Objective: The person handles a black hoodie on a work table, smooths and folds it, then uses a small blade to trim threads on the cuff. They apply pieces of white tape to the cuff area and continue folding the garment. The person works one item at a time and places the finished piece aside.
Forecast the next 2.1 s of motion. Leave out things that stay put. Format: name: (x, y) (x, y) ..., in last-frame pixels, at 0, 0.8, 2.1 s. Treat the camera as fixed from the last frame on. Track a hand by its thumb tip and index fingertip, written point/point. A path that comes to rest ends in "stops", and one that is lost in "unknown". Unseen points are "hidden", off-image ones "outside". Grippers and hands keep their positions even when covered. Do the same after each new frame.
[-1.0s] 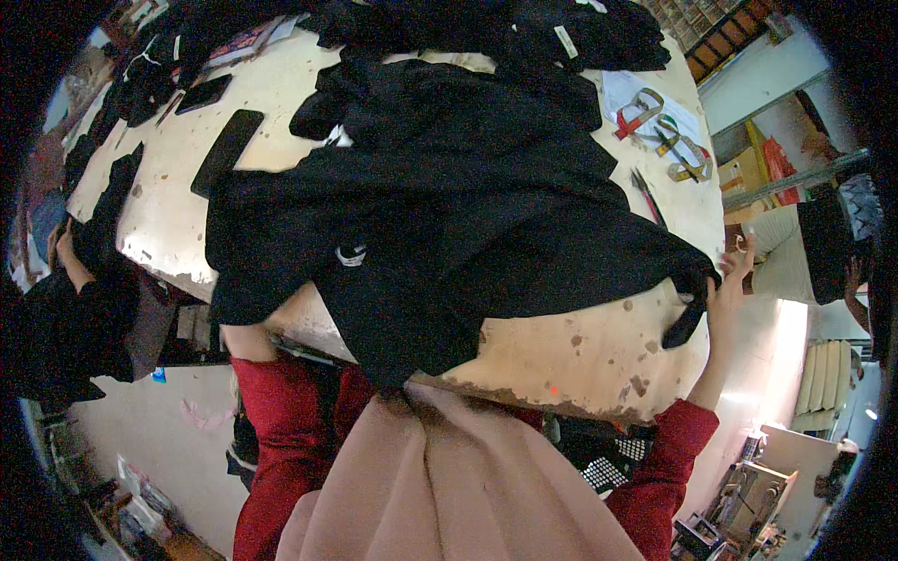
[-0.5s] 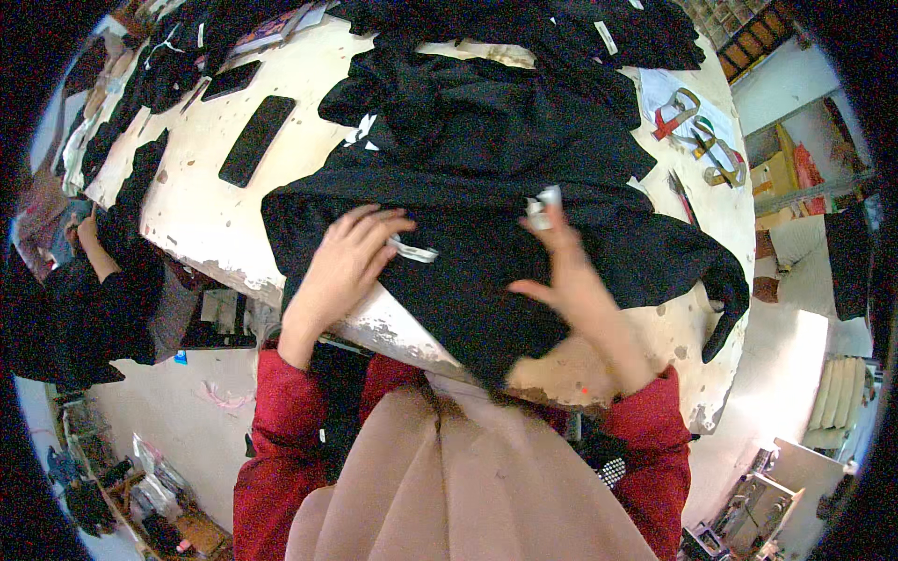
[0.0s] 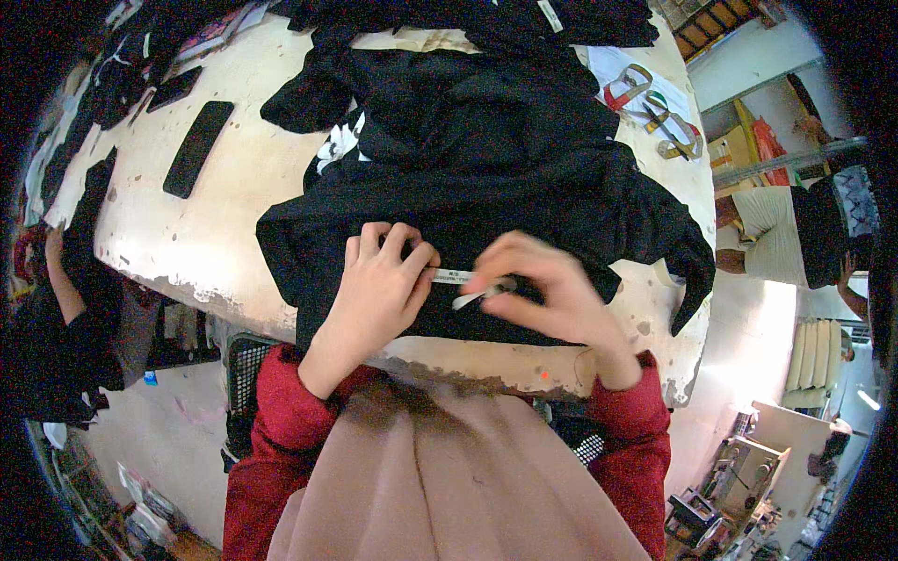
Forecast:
black hoodie: (463, 231) (466, 228) (480, 218)
piece of white tape: (471, 297) (443, 291) (425, 299)
left hand: (423, 272)/(431, 257) (434, 299)/(425, 272) (433, 314)/(412, 286)
right hand: (494, 299)/(485, 285) (453, 287)/(438, 247) (443, 310)/(442, 297)

